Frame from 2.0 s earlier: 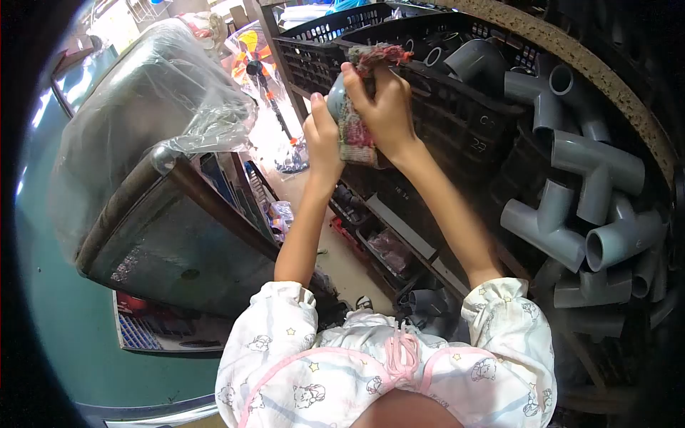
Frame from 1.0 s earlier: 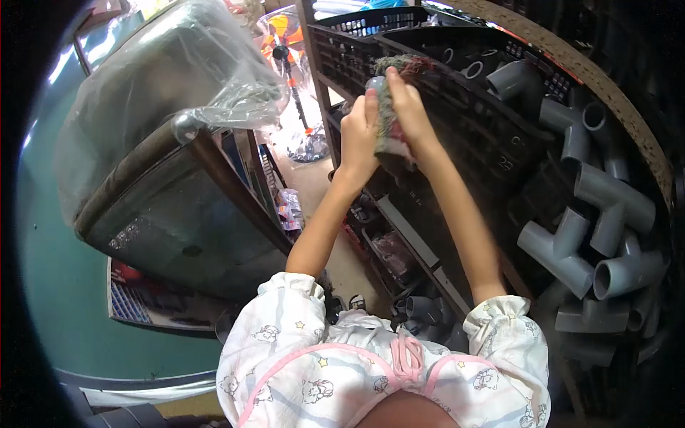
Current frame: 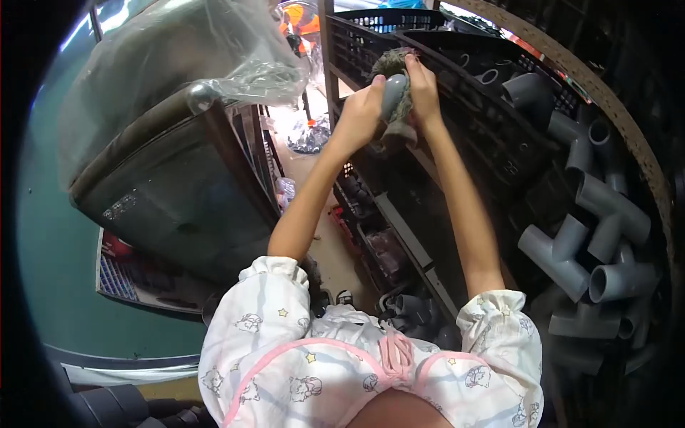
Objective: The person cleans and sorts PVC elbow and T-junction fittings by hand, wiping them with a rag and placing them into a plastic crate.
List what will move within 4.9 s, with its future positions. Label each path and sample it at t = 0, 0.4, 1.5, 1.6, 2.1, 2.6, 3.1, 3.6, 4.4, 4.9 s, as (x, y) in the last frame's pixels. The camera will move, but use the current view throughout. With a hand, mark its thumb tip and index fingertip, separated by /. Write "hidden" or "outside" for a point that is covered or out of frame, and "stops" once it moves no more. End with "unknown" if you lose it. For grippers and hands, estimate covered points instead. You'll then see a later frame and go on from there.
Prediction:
green and pink patterned rag: (400, 107) (402, 127) (405, 228) (397, 237) (415, 254) (409, 236) (405, 234) (430, 222) (358, 151) (394, 182)
gray PVC elbow fitting: (394, 94) (387, 104) (456, 25) (451, 25) hidden hidden hidden hidden hidden hidden
gray PVC elbow fitting: hidden hidden hidden hidden hidden hidden hidden (369, 53) (382, 97) (392, 133)
left hand: (377, 75)/(388, 99) (374, 79)/(379, 107) (471, 38)/(473, 29) (490, 38)/(494, 29) (507, 52)/(501, 41) (476, 74)/(472, 60) (464, 77)/(476, 61) (353, 46)/(381, 40) (336, 81)/(348, 103) (385, 115)/(377, 113)
right hand: (408, 59)/(392, 70) (401, 67)/(393, 82) (382, 193)/(384, 195) (377, 208)/(377, 210) (385, 216)/(378, 217) (390, 203)/(392, 215) (393, 199)/(390, 213) (452, 173)/(426, 173) (345, 85)/(354, 94) (387, 92)/(369, 114)

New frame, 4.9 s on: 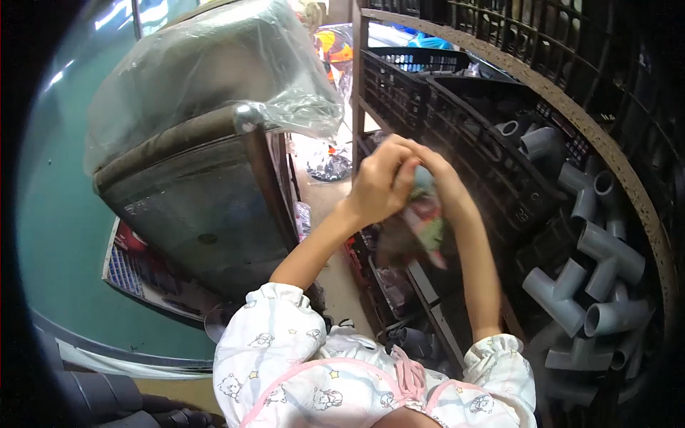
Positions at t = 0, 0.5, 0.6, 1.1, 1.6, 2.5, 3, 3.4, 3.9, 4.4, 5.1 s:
green and pink patterned rag: (417, 223) (411, 218) (413, 228) (440, 217) (449, 183) (439, 224) (449, 201) (432, 163) (445, 150) (413, 155) (412, 198)
gray PVC elbow fitting: (422, 180) (411, 180) (414, 180) (426, 183) (422, 189) hidden hidden hidden hidden (424, 121) (426, 135)
left hand: (417, 163)/(411, 160) (399, 150)/(402, 139) (398, 161)/(398, 159) (429, 186)/(429, 171) (425, 202)/(424, 169) (439, 181)/(436, 181) (456, 151)/(451, 152) (433, 110)/(419, 116) (452, 111)/(437, 118) (428, 87)/(432, 104) (389, 92)/(426, 114)
right hand: (420, 140)/(401, 158) (419, 154)/(411, 175) (412, 164)/(423, 185) (461, 161)/(453, 182) (412, 220)/(444, 182) (455, 186)/(450, 198) (463, 155)/(443, 150) (448, 119)/(439, 111) (450, 108)/(439, 103) (424, 131)/(440, 105) (429, 169)/(455, 133)

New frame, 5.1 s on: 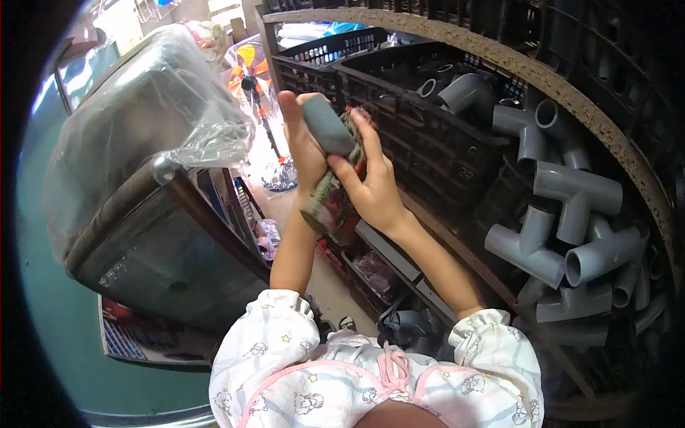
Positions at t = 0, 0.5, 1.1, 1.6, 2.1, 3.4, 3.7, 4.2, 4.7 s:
green and pink patterned rag: (332, 195) (419, 288) (510, 375) (521, 427) outside outside (545, 419) (554, 408) outside
gray PVC elbow fitting: (327, 126) (399, 61) hidden hidden hidden hidden hidden hidden hidden
gray straight PVC coupling: hidden hidden hidden hidden hidden (538, 374) (524, 393) (531, 411) (516, 410)
left hand: (275, 98)/(323, 105) (388, 72)/(378, 57) (359, 68)/(365, 60) (339, 58)/(342, 53) (378, 69)/(374, 62) (541, 376)/(544, 360) (532, 375)/(535, 374) (533, 410)/(529, 395) (513, 419)/(511, 405)
right hand: (340, 160)/(359, 113) (423, 268)/(422, 249) (519, 366)/(529, 349) outside/(558, 426) outside outside (571, 416)/(570, 404) (548, 421)/(561, 393) outside

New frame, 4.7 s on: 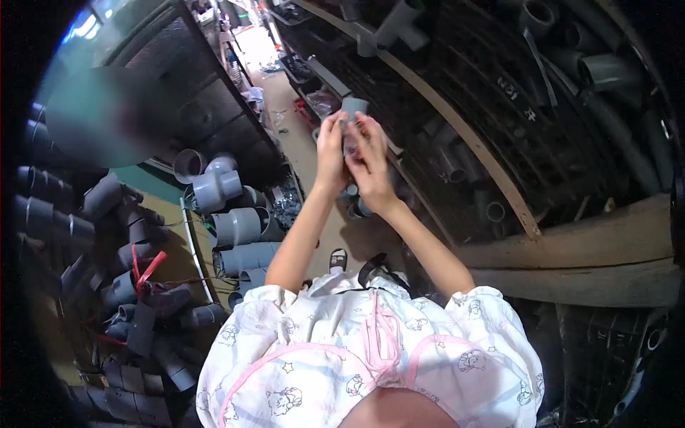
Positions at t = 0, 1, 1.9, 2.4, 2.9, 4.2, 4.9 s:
green and pink patterned rag: (354, 142) (266, 103) (244, 128) (282, 125) (278, 161) (267, 182) (270, 137)
gray straight PVC coupling: (353, 120) (269, 137) (263, 177) (289, 161) (271, 155) (267, 158) (263, 159)
left hand: (340, 118)/(347, 113) (282, 148)/(250, 115) (245, 168)/(256, 151) (270, 152)/(275, 139) (255, 142)/(273, 144) (239, 145)/(255, 145) (242, 159)/(260, 149)
right hand: (350, 158)/(349, 124) (274, 107)/(260, 90) (263, 125)/(250, 107) (291, 131)/(284, 108) (292, 161)/(282, 133) (273, 185)/(267, 157) (284, 138)/(270, 119)

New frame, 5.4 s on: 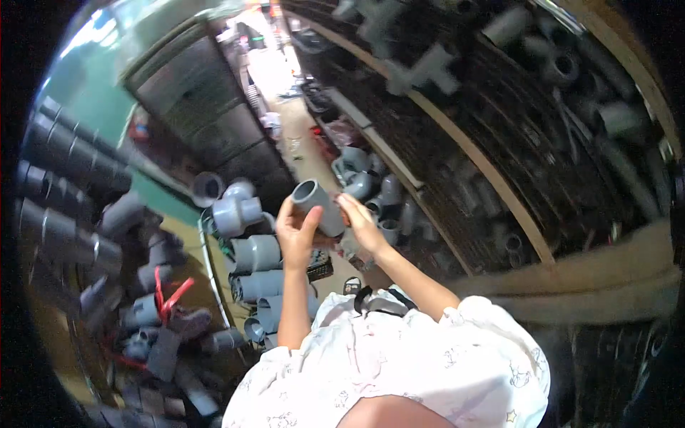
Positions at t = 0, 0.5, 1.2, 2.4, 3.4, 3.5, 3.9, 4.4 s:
green and pink patterned rag: (348, 238) (430, 269) (461, 317) (452, 301) (276, 124) (256, 135) (270, 154) (307, 156)
gray straight PVC coupling: (319, 208) (412, 199) (473, 189) hidden hidden hidden hidden hidden
gray straight PVC coupling: hidden hidden hidden (464, 192) (292, 163) (262, 158) (250, 144) (288, 141)
left hand: (319, 207)/(312, 194) (414, 215)/(414, 186) (465, 203)/(483, 179) (456, 167)/(470, 173) (265, 157)/(288, 149) (240, 157)/(263, 146) (243, 144)/(258, 139) (286, 140)/(280, 122)
right hand: (342, 197)/(331, 202) (438, 228)/(422, 232) (488, 304)/(479, 301) (477, 283)/(465, 285) (290, 114)/(276, 94) (268, 131)/(253, 111) (267, 140)/(259, 120) (314, 142)/(306, 117)

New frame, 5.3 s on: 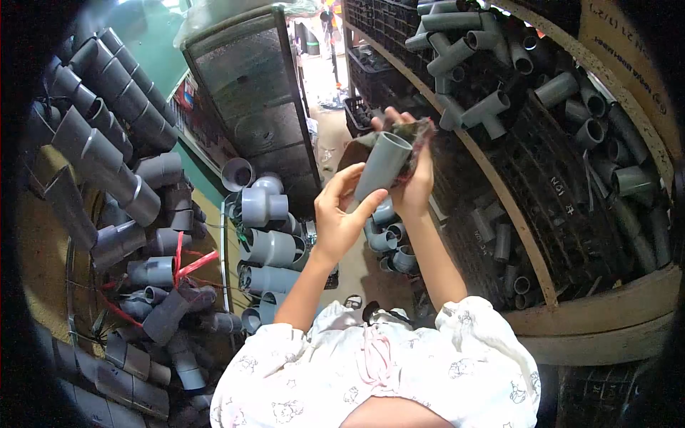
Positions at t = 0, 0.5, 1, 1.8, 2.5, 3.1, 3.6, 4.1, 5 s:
green and pink patterned rag: (407, 144) (413, 147) (407, 174) (399, 210) (406, 200) (417, 192) (408, 194) (422, 187) (409, 205)
gray straight PVC coupling: (380, 171) (387, 180) (388, 179) (385, 204) (387, 215) (393, 209) (383, 213) (396, 205) (391, 197)
left hand: (379, 191)/(362, 162) (378, 191)/(376, 177) (372, 183)/(380, 175) (378, 213)/(393, 207) (374, 212)/(388, 219) (403, 230)/(391, 225) (395, 230)/(384, 223) (396, 237)/(376, 217) (395, 226)/(390, 161)
right hand: (427, 136)/(400, 114) (429, 148)/(426, 112) (416, 171)/(422, 134) (391, 211)/(375, 181) (394, 202)/(392, 177) (410, 190)/(405, 156) (399, 193)/(416, 161) (413, 187)/(427, 151) (410, 193)/(403, 174)

